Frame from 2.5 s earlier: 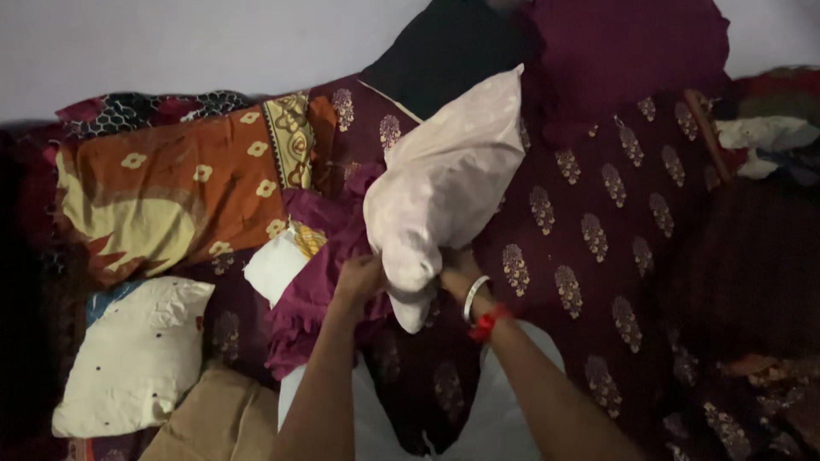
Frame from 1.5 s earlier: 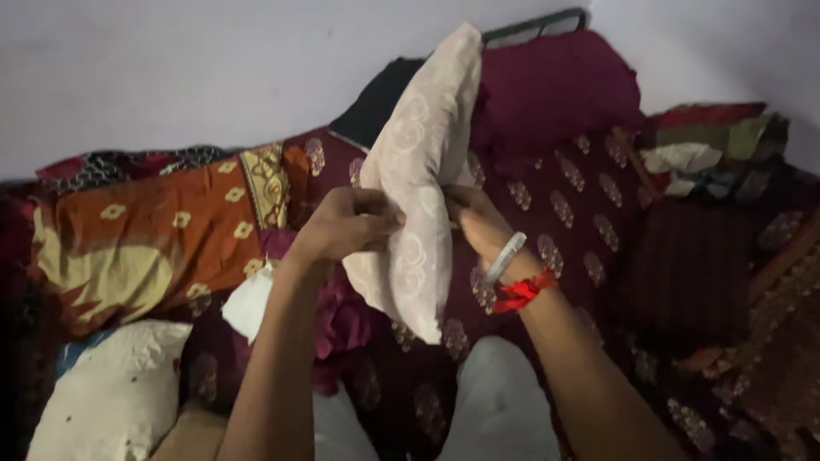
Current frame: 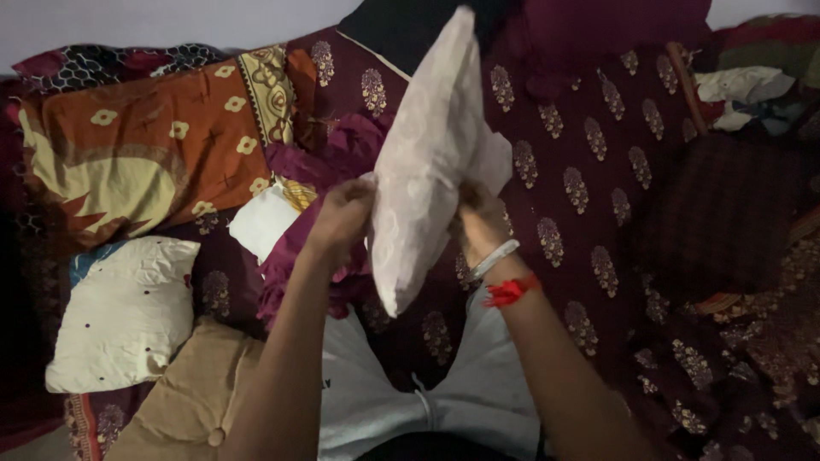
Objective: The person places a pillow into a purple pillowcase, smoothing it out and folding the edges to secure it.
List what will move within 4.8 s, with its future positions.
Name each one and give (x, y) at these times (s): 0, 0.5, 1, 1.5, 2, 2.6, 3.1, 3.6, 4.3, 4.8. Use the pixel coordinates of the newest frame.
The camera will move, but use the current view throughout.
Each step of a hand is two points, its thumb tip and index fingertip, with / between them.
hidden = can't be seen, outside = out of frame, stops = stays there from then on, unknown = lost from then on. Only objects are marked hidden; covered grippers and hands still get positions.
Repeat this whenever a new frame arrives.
pale pink patterned pillow: (432, 166) (432, 174) (417, 124) (400, 79) (372, 62) outside outside outside (368, 111) (346, 45)
left hand: (374, 191)/(379, 186) (394, 217)/(399, 201) (349, 133)/(358, 139) (309, 114)/(315, 129) (346, 73)/(366, 90) outside outside outside (325, 79)/(342, 100) (302, 30)/(319, 41)
right hand: (452, 200)/(449, 175) (446, 200)/(444, 189) (482, 147)/(483, 135) (488, 93)/(488, 89) (406, 79)/(410, 71) outside outside outside (396, 99)/(394, 109) outside

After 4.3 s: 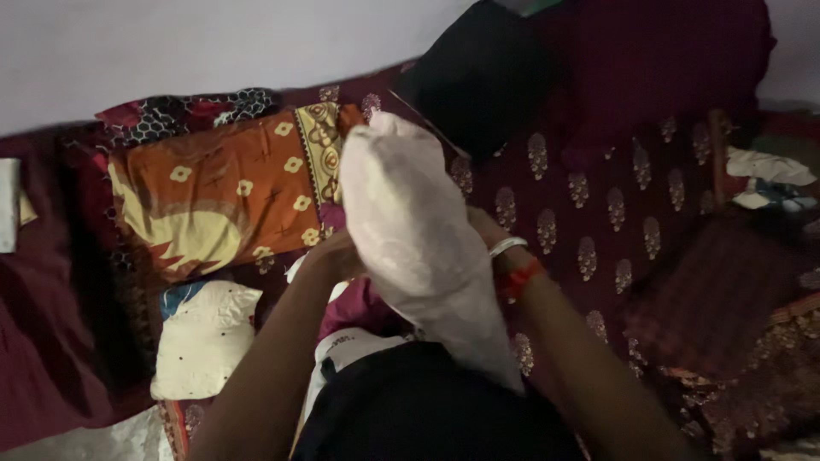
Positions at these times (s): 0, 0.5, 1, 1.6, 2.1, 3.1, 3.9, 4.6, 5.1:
pale pink patterned pillow: (420, 237) (408, 204) (426, 184) (429, 203) (405, 222) (435, 176) (453, 164) (386, 245) (367, 253)
left hand: (385, 226)/(399, 239) (368, 177)/(382, 180) (300, 149)/(315, 156) (354, 185)/(376, 176) (364, 239)/(380, 239) (374, 189)/(380, 187) (346, 163)/(351, 156) (265, 253)/(301, 266) (304, 277)/(284, 278)
right hand: (447, 217)/(443, 214) (457, 164)/(456, 158) (548, 157)/(541, 153) (458, 191)/(449, 193) (444, 228)/(444, 206) (468, 170)/(461, 159) (539, 157)/(526, 145) (400, 288)/(404, 236) (421, 272)/(427, 234)

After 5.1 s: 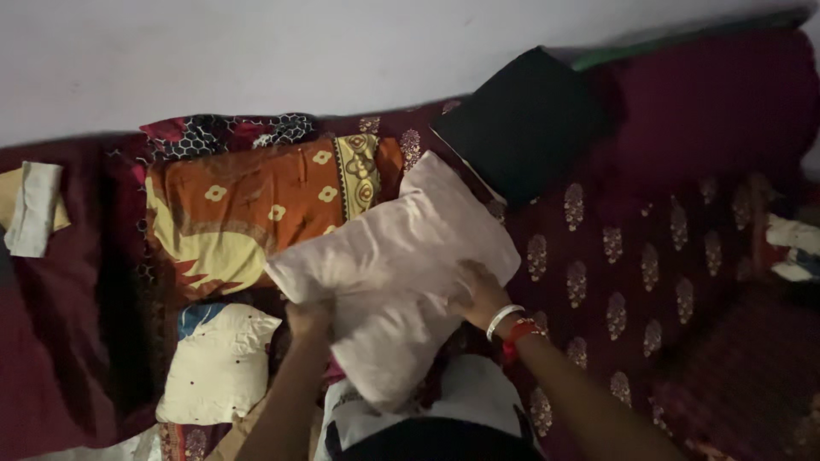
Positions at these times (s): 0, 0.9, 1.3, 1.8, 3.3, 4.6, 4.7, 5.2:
pale pink patterned pillow: (397, 275) (380, 234) (376, 224) (376, 224) (477, 245) (554, 251) (550, 253) (549, 243)
left hand: (327, 290)/(306, 288) (349, 243)/(328, 214) (282, 243)/(263, 224) (369, 225)/(344, 199) (478, 278)/(447, 256) (446, 288)/(430, 278) (418, 308)/(399, 305) (411, 305)/(390, 271)
right hand: (450, 301)/(460, 262) (432, 221)/(437, 188) (478, 209)/(496, 186) (424, 200)/(428, 170) (548, 237)/(547, 245) (569, 282)/(564, 292) (544, 300)/(550, 301) (538, 282)/(526, 280)

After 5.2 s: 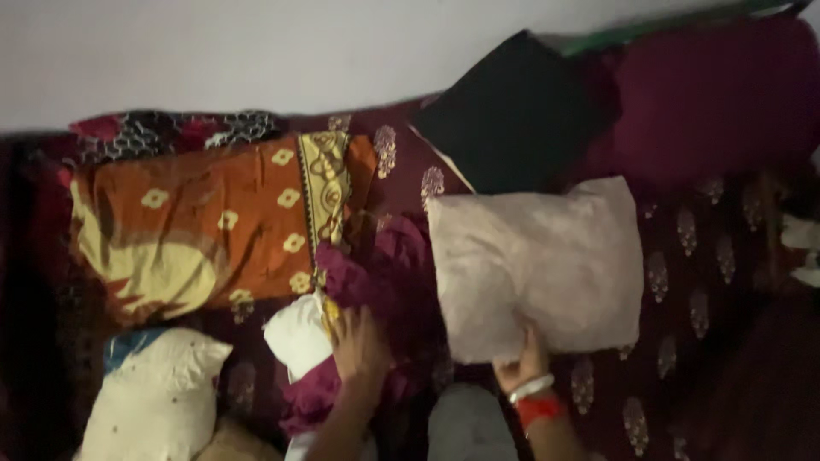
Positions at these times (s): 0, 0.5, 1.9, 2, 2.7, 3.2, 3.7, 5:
pale pink patterned pillow: (536, 271) (547, 310) (559, 357) stops
purple ruffled pillowcase: (382, 301) (377, 313) (386, 159) (406, 159) (463, 26) (441, 211) (433, 233) (417, 200)
left hand: (389, 340)/(367, 303) (368, 227)/(362, 206) (137, 236)/(145, 167) (119, 178)/(130, 132) outside (261, 344)/(265, 316) (248, 363)/(239, 347) (229, 256)/(236, 247)
right hand: (525, 314)/(512, 311) (524, 385)/(518, 398) (697, 173)/(668, 145) (716, 160)/(689, 129) outside (594, 273)/(585, 271) (569, 330)/(558, 330) (511, 197)/(512, 197)

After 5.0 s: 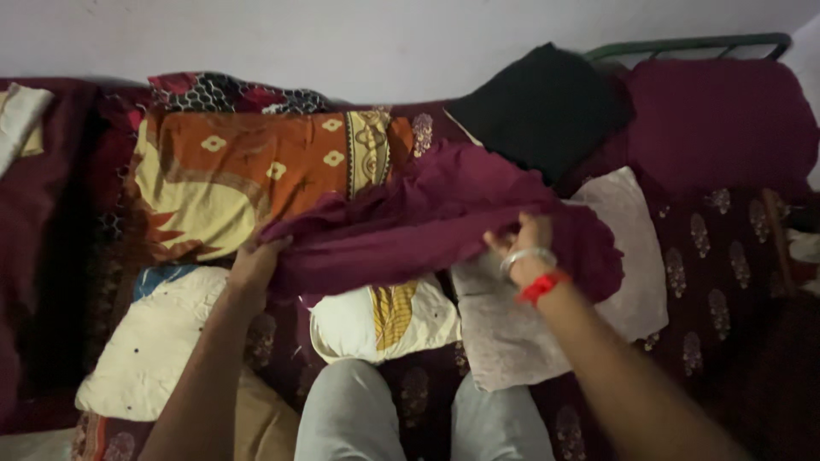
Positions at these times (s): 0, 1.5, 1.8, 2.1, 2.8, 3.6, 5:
purple ruffled pillowcase: (436, 224) (380, 190) (387, 187) (389, 178) (408, 193) (500, 3) (432, 224)
left hand: (285, 239)/(289, 234) (431, 296)/(437, 298) (376, 306)/(340, 282) (320, 285)/(316, 270) (340, 291)/(344, 279) (529, 139)/(535, 164) (439, 355)/(444, 359)
right hand: (522, 213)/(522, 215) (474, 288)/(446, 288) (481, 240)/(485, 222) (477, 239)/(475, 211) (497, 239)/(508, 228) outside (540, 380)/(528, 330)

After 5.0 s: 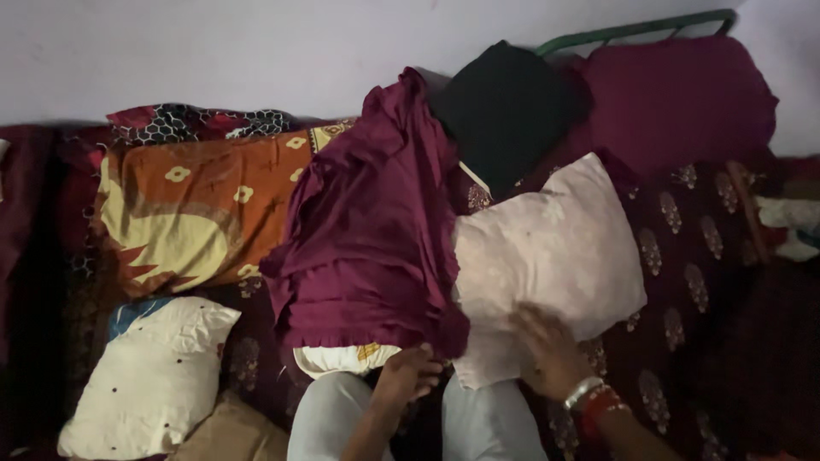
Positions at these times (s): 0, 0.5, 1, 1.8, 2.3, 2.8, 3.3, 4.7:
pale pink patterned pillow: (545, 266) (574, 253) (641, 183) (422, 367) (407, 375) (385, 324) (387, 308) (389, 312)
purple ruffled pillowcase: (372, 230) (401, 230) (401, 230) (401, 230) (401, 230) (310, 137) (324, 99) (325, 116)
left hand: (424, 351)/(430, 354) (397, 315)/(408, 314) (437, 269)/(404, 212) (338, 287)/(331, 300) (325, 327)/(300, 316) (315, 241)/(318, 222) (317, 247)/(324, 241) (313, 238)/(318, 223)
right hand: (523, 364)/(506, 318) (560, 314)/(556, 288) (782, 145)/(795, 113) (492, 239)/(482, 240) (470, 289)/(489, 264) (412, 234)/(407, 217) (384, 234)/(374, 221) (460, 233)/(463, 221)

